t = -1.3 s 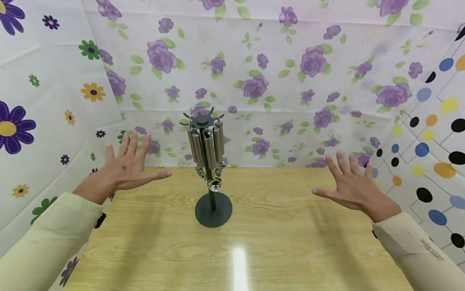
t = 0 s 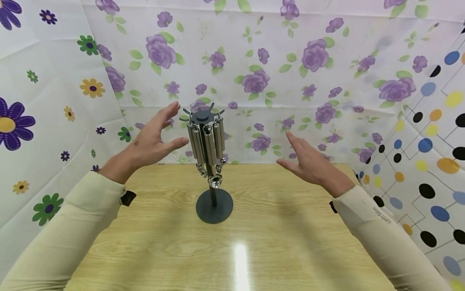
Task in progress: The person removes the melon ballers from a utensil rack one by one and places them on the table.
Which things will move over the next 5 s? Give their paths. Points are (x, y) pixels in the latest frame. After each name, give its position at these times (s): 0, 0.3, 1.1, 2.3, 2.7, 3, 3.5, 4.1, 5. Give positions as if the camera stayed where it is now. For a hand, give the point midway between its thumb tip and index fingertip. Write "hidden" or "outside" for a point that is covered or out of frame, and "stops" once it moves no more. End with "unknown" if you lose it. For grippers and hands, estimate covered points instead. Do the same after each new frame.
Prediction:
small steel melon baller: (222, 140) (222, 140) (222, 140) (221, 138) (221, 138) (223, 137) (234, 139) (245, 152) (243, 174)
left hand: (183, 122) (190, 117) (206, 124) stops
right hand: (278, 146) (270, 144) (248, 137) (219, 130) (217, 130) (219, 128) (230, 131) (240, 144) (239, 164)

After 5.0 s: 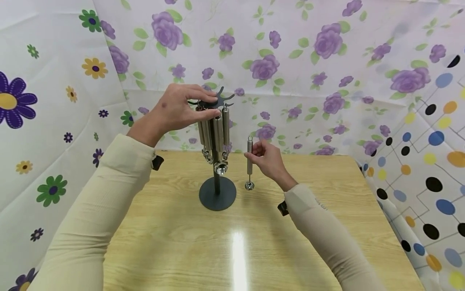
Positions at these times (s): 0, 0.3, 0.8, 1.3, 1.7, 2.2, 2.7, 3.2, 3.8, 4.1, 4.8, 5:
small steel melon baller: (250, 163) (248, 167) (248, 175) (248, 181) (249, 186) (248, 189) (249, 191) (249, 193) stops
right hand: (245, 154) (245, 157) (245, 164) (245, 170) (246, 174) (244, 177) (245, 179) (245, 182) (245, 184) (245, 184) (260, 169) (257, 162)

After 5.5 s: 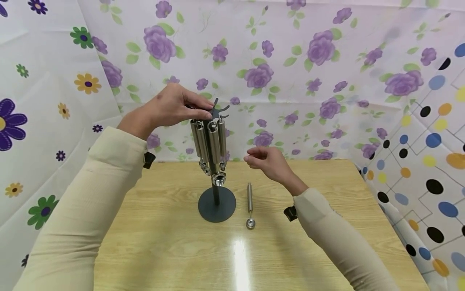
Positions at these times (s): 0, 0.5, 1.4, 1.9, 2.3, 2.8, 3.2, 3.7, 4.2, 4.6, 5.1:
small steel melon baller: (222, 144) (222, 144) (218, 142) (226, 139) (239, 146) (252, 154) (260, 159) (265, 163) (267, 168) (268, 171) (268, 174)
right hand: (243, 156) (236, 144) (215, 135) (224, 135) (236, 143) (249, 151) (256, 155) (261, 158) (263, 162) (264, 165) (264, 168)

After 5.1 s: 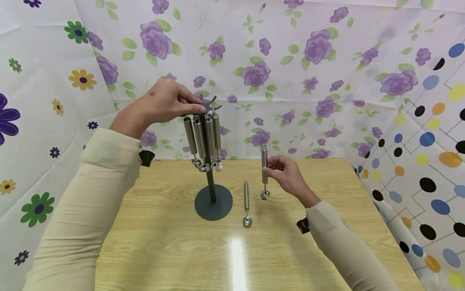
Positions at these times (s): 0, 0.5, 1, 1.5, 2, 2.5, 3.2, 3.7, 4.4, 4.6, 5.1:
small steel melon baller: (264, 172) (266, 177) (266, 181) (265, 183) (265, 185) (264, 188) (262, 195) (262, 198) stops
right hand: (261, 167) (262, 171) (262, 175) (262, 177) (262, 179) (260, 181) (259, 188) (258, 190) stops

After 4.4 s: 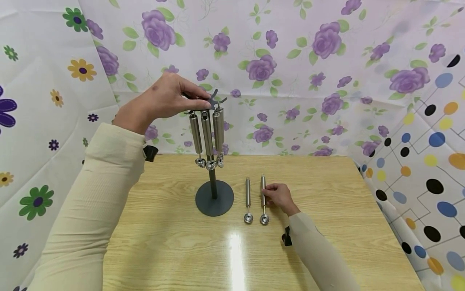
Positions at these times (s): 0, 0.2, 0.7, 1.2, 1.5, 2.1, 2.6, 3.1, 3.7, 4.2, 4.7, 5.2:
right hand: (259, 189) (259, 190) (259, 190) (258, 190) (258, 190) (264, 180) (263, 168) (259, 158) (255, 145) (240, 135) (228, 128) (218, 127)

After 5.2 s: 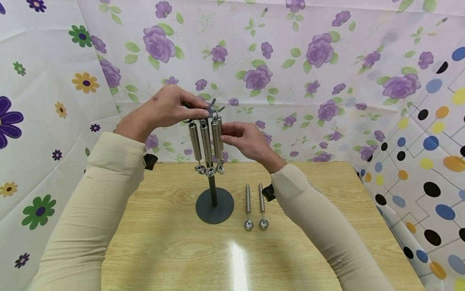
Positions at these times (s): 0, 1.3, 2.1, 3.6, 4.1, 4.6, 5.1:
large triangular steel melon baller: (220, 145) (227, 140) (240, 146) (264, 160) (269, 169) (275, 175) (277, 180)
right hand: (216, 134) (223, 131) (237, 137) (259, 150) (264, 159) (270, 163) (272, 168)

